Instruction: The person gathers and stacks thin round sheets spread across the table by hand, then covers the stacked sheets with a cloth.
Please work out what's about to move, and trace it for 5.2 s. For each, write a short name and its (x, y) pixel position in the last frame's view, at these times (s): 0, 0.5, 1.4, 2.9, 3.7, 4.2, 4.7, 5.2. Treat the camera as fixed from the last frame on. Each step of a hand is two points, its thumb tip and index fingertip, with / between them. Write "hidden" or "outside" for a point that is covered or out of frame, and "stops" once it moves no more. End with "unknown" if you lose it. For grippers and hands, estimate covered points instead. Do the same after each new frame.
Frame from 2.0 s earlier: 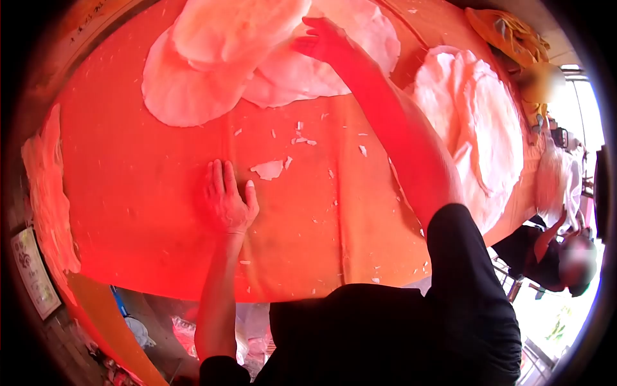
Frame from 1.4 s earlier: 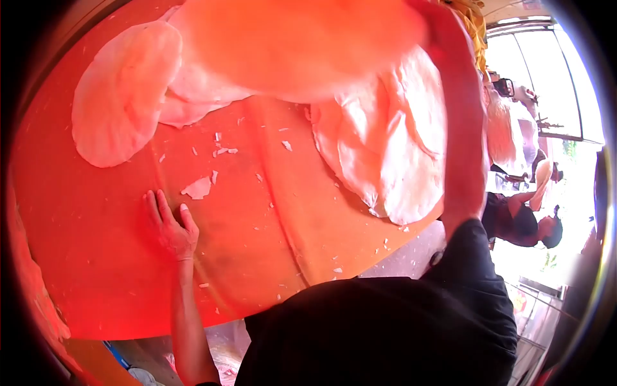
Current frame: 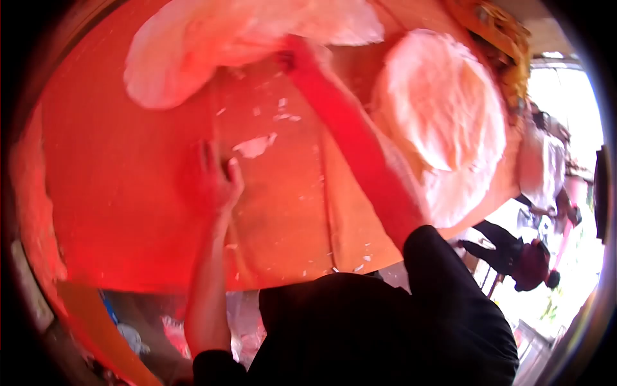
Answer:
bunch of thin round sheets: (280, 24) (465, 122) (463, 162) stops
thin round sheet: (164, 66) (164, 66) (202, 31) (462, 123) (449, 126) stops
thin round sheet: hidden hidden hidden (526, 157) (501, 116) (502, 119) (540, 121) (471, 72)
left hand: (229, 160)/(210, 142) (231, 160)/(213, 143) (187, 74)/(185, 73) (413, 138)/(410, 118) (369, 148)/(358, 129) (373, 147)/(365, 129) (370, 148)/(364, 130) (366, 148)/(356, 130)
right hand: (292, 32)/(284, 40) (533, 139)/(527, 133) (418, 228)/(434, 219) (439, 240)/(445, 234) (506, 135)/(498, 138) (514, 131)/(506, 129) (568, 128)/(564, 121) (522, 110)/(523, 112)

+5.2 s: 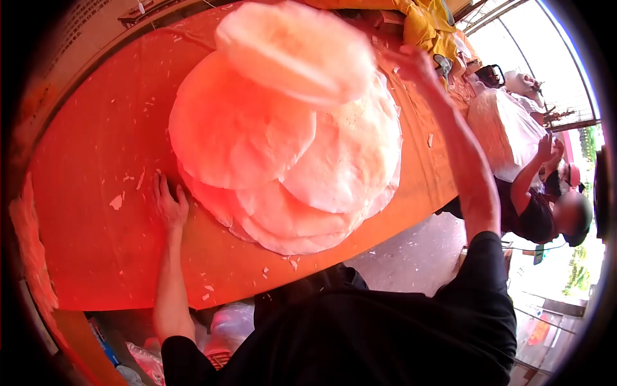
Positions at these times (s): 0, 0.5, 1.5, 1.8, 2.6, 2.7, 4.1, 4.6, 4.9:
yellow patterned cloth: (426, 27) (426, 27) outside outside (408, 4) (420, 1) (361, 140) (342, 95) (281, 133)
thin round sheet: (294, 53) (287, 67) (290, 73) (290, 73) (290, 73) (290, 73) (290, 73) hidden hidden
left hand: (177, 186)/(163, 174) (176, 186)/(163, 173) (184, 178)/(165, 165) (180, 181)/(162, 169) (177, 186)/(162, 173) (176, 188)/(162, 173) (301, 105)/(301, 110) unknown
right hand: (380, 52)/(393, 55) (321, 93)/(321, 82) outside outside outside unknown

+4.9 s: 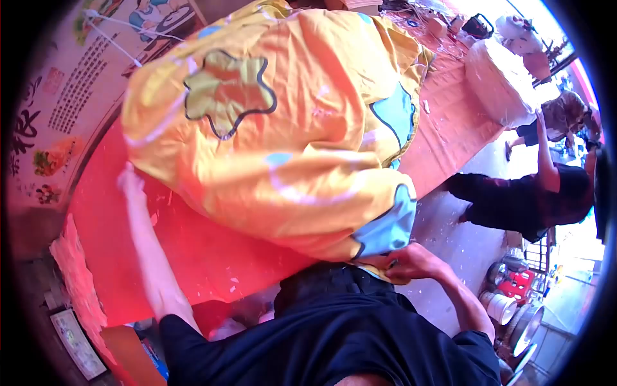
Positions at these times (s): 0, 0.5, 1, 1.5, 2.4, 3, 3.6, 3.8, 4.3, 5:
yellow patterned cloth: (280, 135) (267, 160) (154, 180) stops
thin round sheet: hidden hidden hidden hidden hidden hidden (76, 292) (78, 285) (68, 281) (75, 280)
left hand: (128, 162)/(128, 162) (249, 258)/(230, 239) (252, 317)/(244, 313) (273, 359)/(269, 362) (218, 363)/(217, 363) (188, 366)/(188, 366) (155, 365)/(156, 364) (134, 356)/(135, 355) (98, 329)/(95, 327) (87, 324)/(85, 321)
right hand: (390, 273)/(388, 262) (352, 281)/(349, 272) (302, 267)/(294, 254) (233, 299)/(208, 290) (153, 308)/(143, 302) (128, 325)/(127, 322) (90, 298)/(87, 297) (91, 288)/(88, 286) (63, 282)/(62, 279) (72, 280)/(72, 276)

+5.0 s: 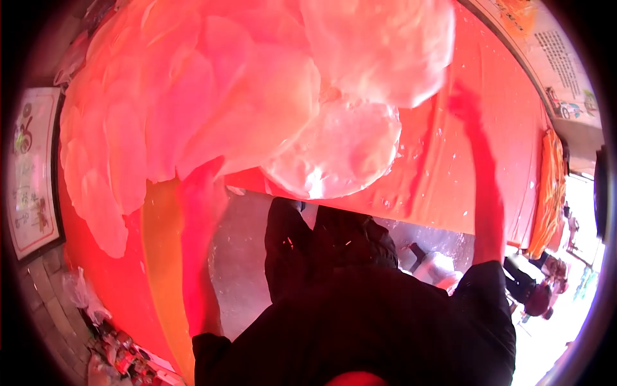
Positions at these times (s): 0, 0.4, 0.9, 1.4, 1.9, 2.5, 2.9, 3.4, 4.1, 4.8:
thin round sheet: (253, 108) (217, 106) (283, 87) (219, 133) (318, 47) (353, 61) (353, 61) hidden hidden hidden
thin round sheet: (337, 150) (325, 139) (473, 169) (388, 85) (388, 85) hidden hidden hidden hidden hidden
thin round sheet: hidden hidden hidden hidden hidden (198, 87) (161, 118) (120, 102) (332, 66) (332, 66)
thin round sheet: hidden hidden hidden hidden hidden (254, 88) (217, 91) (342, 57) (401, 125) (401, 125)
thin round sheet: hidden hidden hidden hidden hidden hidden hidden hidden (229, 89) (217, 53)
left hand: (218, 171)/(218, 157) (164, 146)/(162, 125) (211, 141)/(215, 149) (146, 151)/(150, 141) (278, 19)/(271, 11) (190, 138)/(188, 119) (148, 141)/(147, 135) (91, 121)/(97, 98) (193, 98)/(186, 84) (183, 20)/(186, 3)
right hand: (455, 75)/(455, 70) (382, 147)/(380, 146) (522, 158)/(519, 156) (372, 161)/(379, 135) (389, 164)/(399, 147) (260, 108)/(268, 110) (222, 93)/(240, 90) (362, 14)/outside (361, 182)/(370, 172) (378, 179)/(388, 173)

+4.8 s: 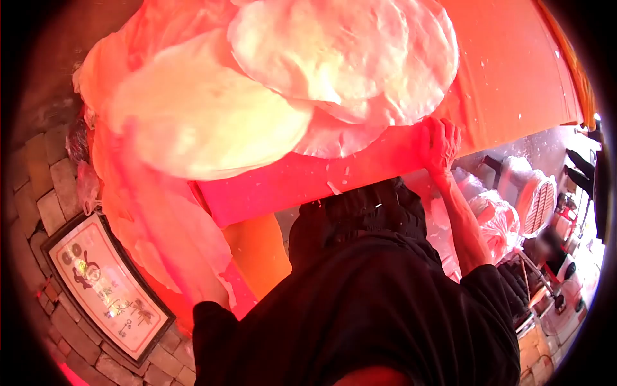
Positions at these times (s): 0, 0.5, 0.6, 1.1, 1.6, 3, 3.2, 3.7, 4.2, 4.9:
thin round sheet: (207, 111) (353, 66) stops
thin round sheet: hidden hidden hidden hidden hidden outside outside outside (331, 24) (381, 25)
left hand: (152, 117)/(142, 101) (305, 77)/(302, 66) (263, 102)/(255, 97) (267, 111)/(252, 113) (265, 108)/(262, 108) outside outside outside (298, 69)/(313, 54) (331, 97)/(336, 78)

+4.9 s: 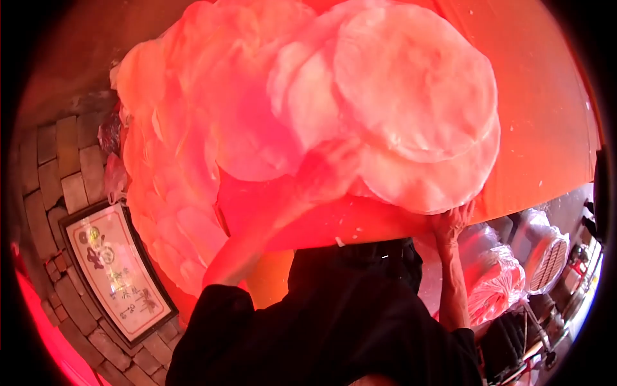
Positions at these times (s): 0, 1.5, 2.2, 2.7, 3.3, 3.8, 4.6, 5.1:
thin round sheet: (253, 130) (156, 167) (195, 158) (313, 110) (313, 110) (313, 110) hidden hidden
thin round sheet: hidden (191, 119) (332, 129) (372, 152) (372, 152) (372, 152) hidden hidden
bunch of thin round sheets: hidden (202, 168) (202, 168) (202, 168) (190, 151) (192, 201) (371, 124) (343, 161)
thin round sheet: hidden hidden hidden hidden hidden (187, 215) (235, 143) (218, 155)
left hand: (351, 165)/(358, 147) (150, 201)/(147, 189) (131, 144)/(132, 118) (222, 156)/(213, 148) (206, 145)/(206, 139) (183, 180)/(186, 167) (190, 165)/(191, 164) (180, 179)/(182, 167)
right hand: (439, 201)/(450, 190) (237, 105)/(235, 97) (356, 183)/(350, 159) (275, 205)/(270, 191) (257, 167)/(255, 158) (229, 248)/(228, 243) (463, 143)/(471, 141) (239, 204)/(226, 185)

